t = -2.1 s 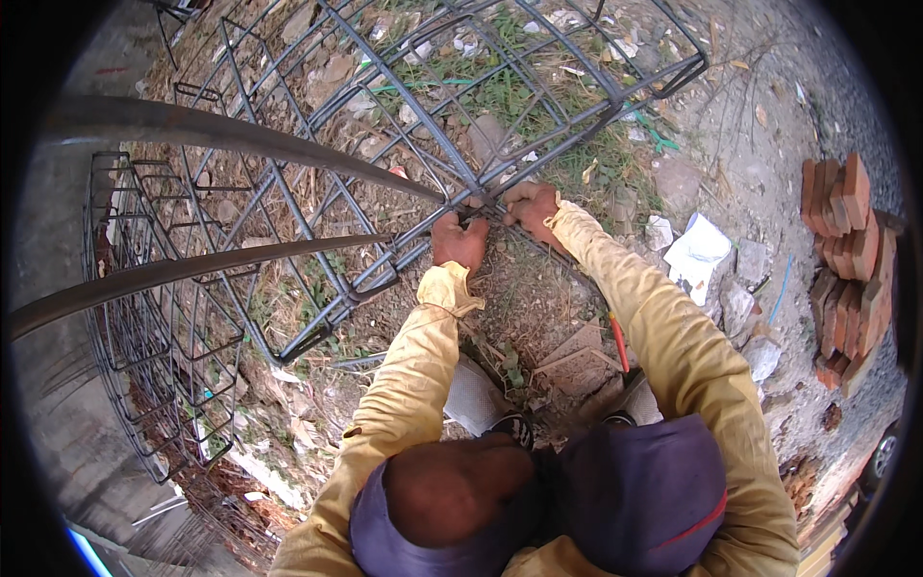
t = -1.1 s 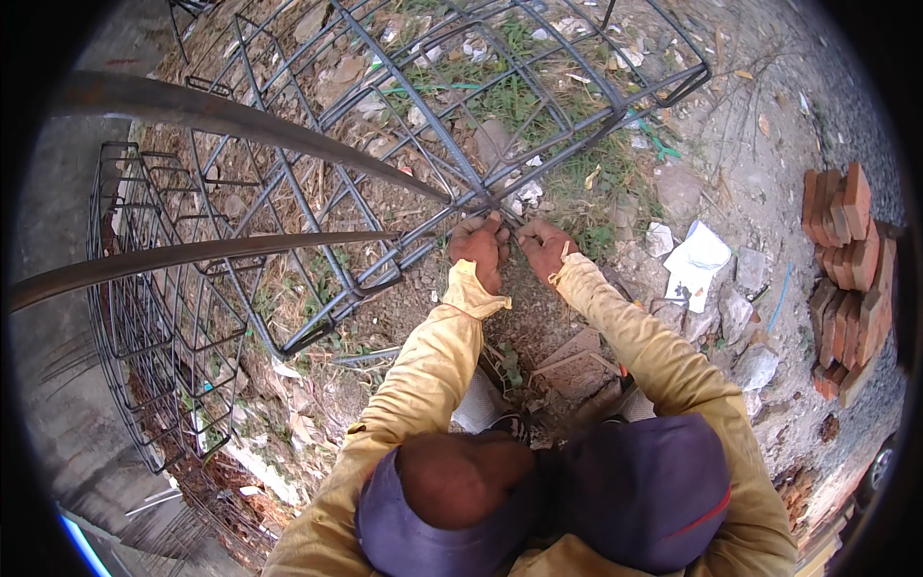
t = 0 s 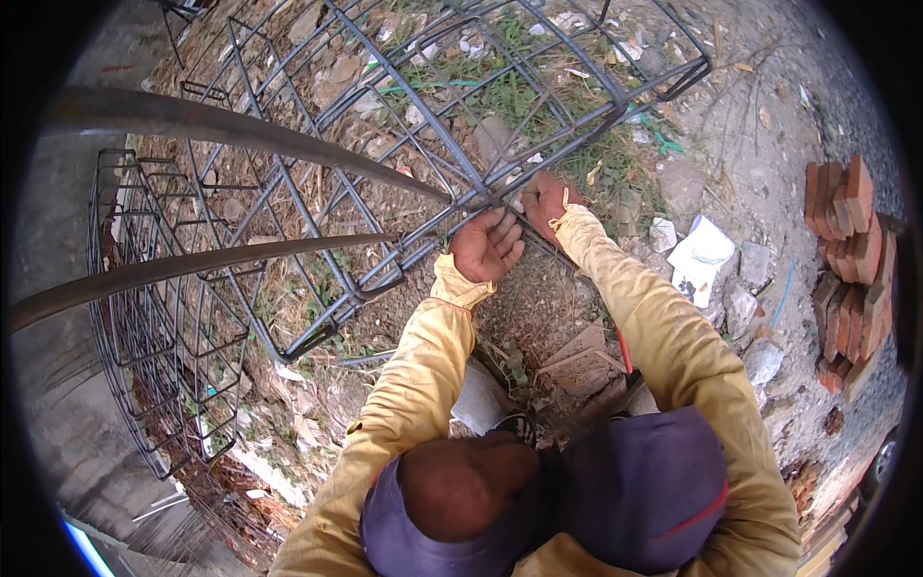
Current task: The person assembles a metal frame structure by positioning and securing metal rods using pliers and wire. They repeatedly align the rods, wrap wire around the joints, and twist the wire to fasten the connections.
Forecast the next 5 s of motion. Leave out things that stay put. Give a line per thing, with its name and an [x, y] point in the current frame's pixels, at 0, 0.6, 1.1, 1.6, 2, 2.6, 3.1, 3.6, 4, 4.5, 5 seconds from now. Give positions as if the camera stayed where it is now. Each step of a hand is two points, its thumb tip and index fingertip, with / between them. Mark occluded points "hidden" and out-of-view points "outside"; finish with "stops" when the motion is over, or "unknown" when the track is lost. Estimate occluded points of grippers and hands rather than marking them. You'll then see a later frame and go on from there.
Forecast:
pliers with orange-red handles: [625, 349] [625, 349] [616, 329] [656, 316] [692, 272] [590, 271] [599, 241] [571, 266] [568, 266] [569, 268] [576, 275]
short piece of thin tie wire: [506, 205] [504, 210] [483, 210] [484, 196] [487, 193] [494, 204] stops
left hand: [496, 212]/[503, 212] [503, 226]/[499, 208] [485, 222]/[466, 196] [497, 205]/[485, 199] [492, 199]/[489, 188] [495, 203]/[486, 193] [494, 201]/[488, 193] [493, 200]/[489, 196] [493, 202]/[490, 197] [497, 200]/[491, 199] [487, 202]/[483, 195]
right hand: [526, 196]/[534, 196] [518, 233]/[514, 226] [616, 317]/[634, 286] [638, 311]/[645, 300] [627, 243]/[623, 243] [563, 276]/[563, 234] [547, 259]/[542, 233] [576, 249]/[577, 232] [559, 274]/[567, 263] [557, 295]/[571, 277] [534, 296]/[543, 304]

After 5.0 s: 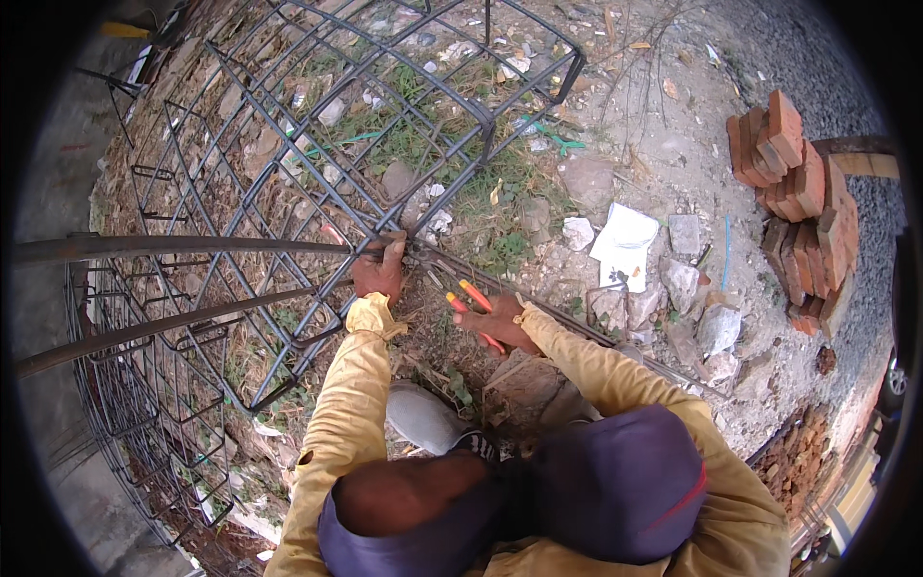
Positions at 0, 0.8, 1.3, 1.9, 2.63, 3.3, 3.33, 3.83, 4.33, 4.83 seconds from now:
pliers with orange-red handles: [459, 293] [466, 289] [464, 286] [463, 289] [466, 285] [462, 295] [464, 294] [468, 285] [464, 315] [490, 369]
left hand: [401, 242]/[399, 236] [407, 241]/[407, 235] [409, 239]/[402, 250] [408, 243]/[405, 241] [405, 244]/[401, 237] [397, 255]/[384, 241] [407, 264]/[399, 254] [457, 269]/[476, 277] [452, 278]/[460, 289] [493, 321]/[503, 332]
right hand: [459, 320]/[473, 325] [484, 309]/[492, 314] [483, 317]/[493, 297] [493, 284]/[480, 323] [480, 315]/[496, 307] [484, 293]/[474, 327] [485, 297]/[476, 325] [490, 325]/[503, 289] [490, 315]/[478, 349] [504, 357]/[510, 343]

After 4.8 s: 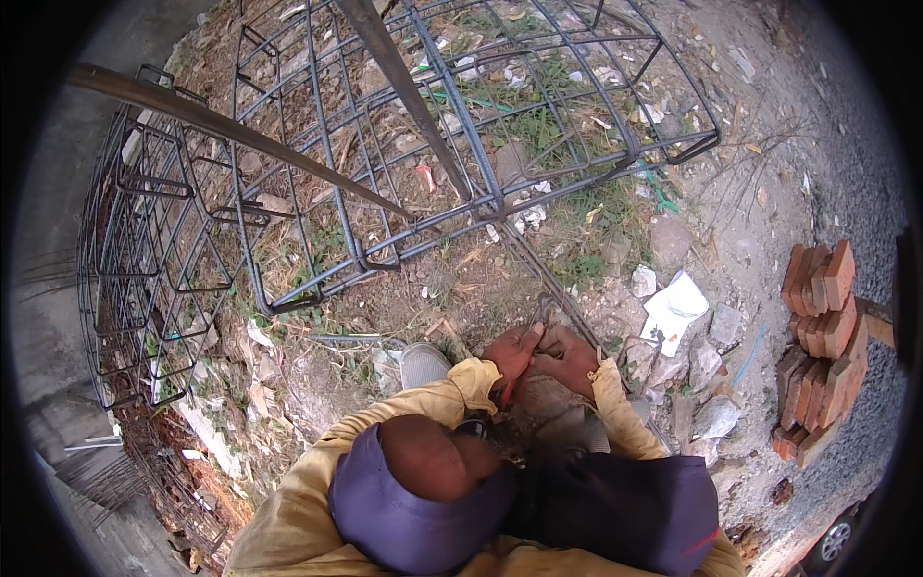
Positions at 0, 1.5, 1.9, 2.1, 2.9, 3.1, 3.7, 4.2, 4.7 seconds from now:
pliers with orange-red handles: [519, 366] [563, 374] stops
L-shaped steel rebar rod: [350, 339] [350, 339] [350, 339] [350, 339] [350, 339] [350, 339] [379, 347] [390, 333] [333, 350]
left hand: [542, 324]/[541, 338] [570, 318]/[566, 313] [555, 299]/[555, 310] [537, 287]/[553, 306] [494, 369]/[490, 359] [476, 397]/[474, 386] [404, 373]/[397, 371] [413, 347]/[402, 350] [349, 354]/[339, 355]
right hand: [536, 361]/[545, 351] [597, 302]/[585, 303] [569, 333]/[562, 339] [566, 325]/[560, 331] [535, 360]/[528, 354] [556, 333]/[549, 328] [599, 347]/[593, 342] [591, 343]/[588, 338] [587, 344]/[582, 339]

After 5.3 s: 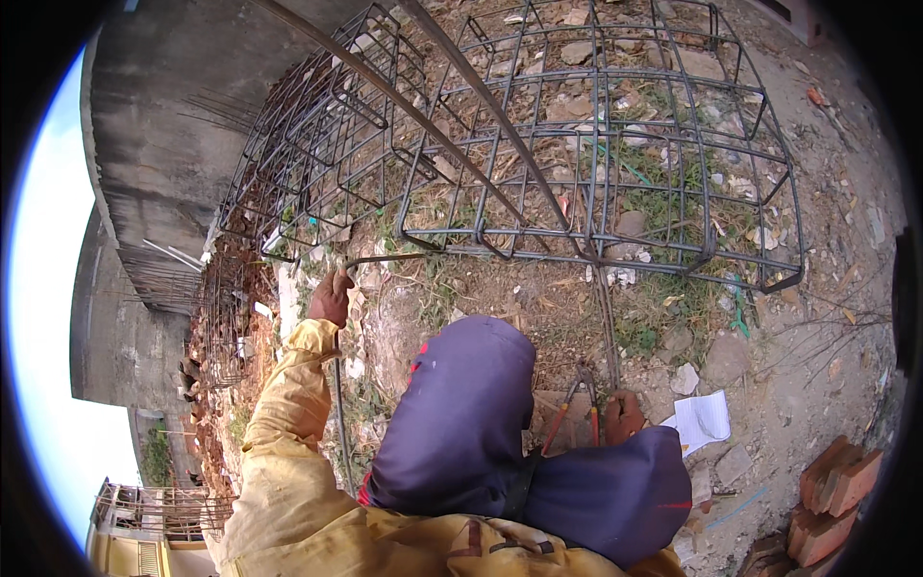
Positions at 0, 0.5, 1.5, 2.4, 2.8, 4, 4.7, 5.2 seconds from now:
L-shaped steel rebar rod: [336, 325] [307, 278] [429, 297] [272, 204] [360, 26] [539, 103] [549, 90] [574, 97]
left hand: [339, 270]/[346, 284] [354, 214]/[353, 238] [336, 285]/[353, 314] [183, 188]/[193, 193] [270, 16]/[279, 22] [495, 21]/[508, 38] [535, 85]/[545, 98] [569, 105]/[573, 106]
right hand: [613, 400]/[614, 396] [630, 369]/[625, 371] [538, 275]/[540, 275] [615, 304]/[606, 306] [633, 353]/[627, 356] [624, 364]/[619, 368] [676, 331]/[675, 326] [565, 18]/[589, 17]

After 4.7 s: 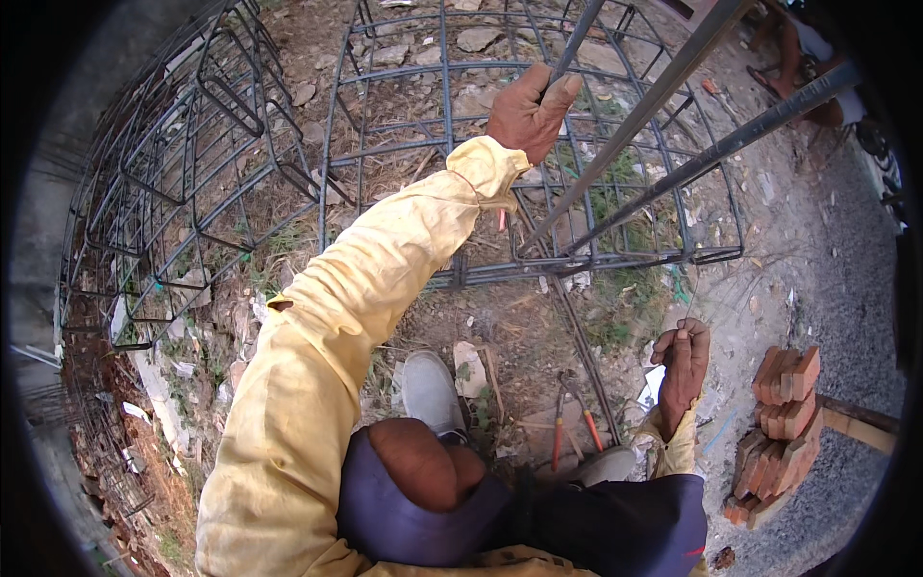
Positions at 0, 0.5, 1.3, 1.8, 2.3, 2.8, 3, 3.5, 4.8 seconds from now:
L-shaped steel rebar rod: [551, 87] [602, 103] [594, 142] [579, 137] [543, 106] [515, 92] [521, 93] [510, 69] [570, 106]
left hand: [577, 84]/[561, 98] [612, 117]/[599, 115] [484, 219]/[464, 196] [497, 190]/[501, 201] [495, 194]/[497, 200] [487, 206]/[488, 226] [468, 191]/[479, 205] [429, 209]/[424, 205] [451, 171]/[427, 159]
right hand: [688, 330]/[681, 325] [692, 44]/[695, 47] outside/[691, 12] outside outside outside outside outside outside

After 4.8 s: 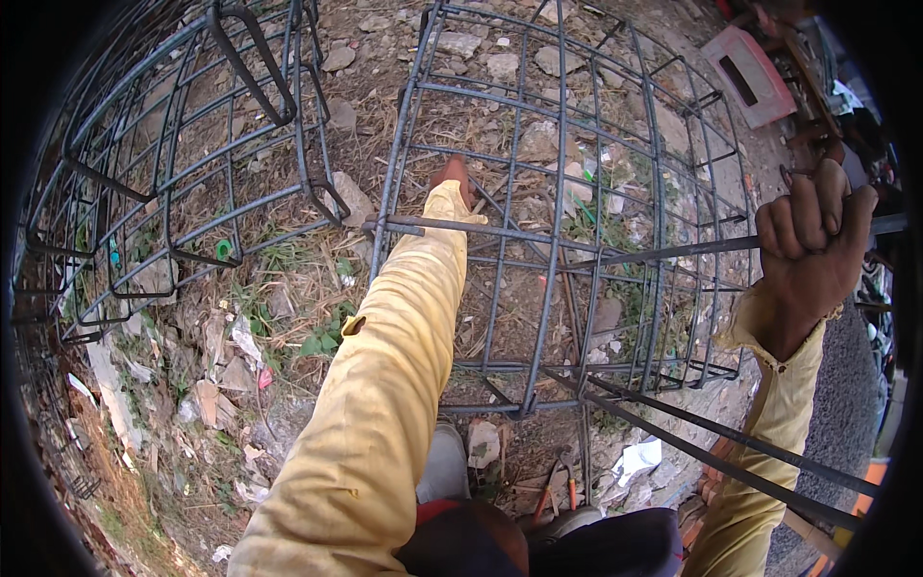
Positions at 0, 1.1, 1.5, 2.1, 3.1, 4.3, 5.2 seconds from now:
L-shaped steel rebar rod: [692, 250] [686, 302] [688, 314] [703, 251] [683, 342] [676, 307] [688, 297]
left hand: [489, 209]/[461, 183] [510, 212]/[472, 176] [512, 178]/[477, 170] [492, 192]/[463, 171] [436, 192]/[439, 199] [441, 171]/[441, 183] [446, 169]/[458, 178]
right hand: [864, 184]/[832, 225] [866, 321]/[826, 348] [865, 356]/[821, 376] [849, 182]/[840, 237] [847, 337]/[813, 380] [854, 263]/[816, 332] [847, 249]/[824, 295]

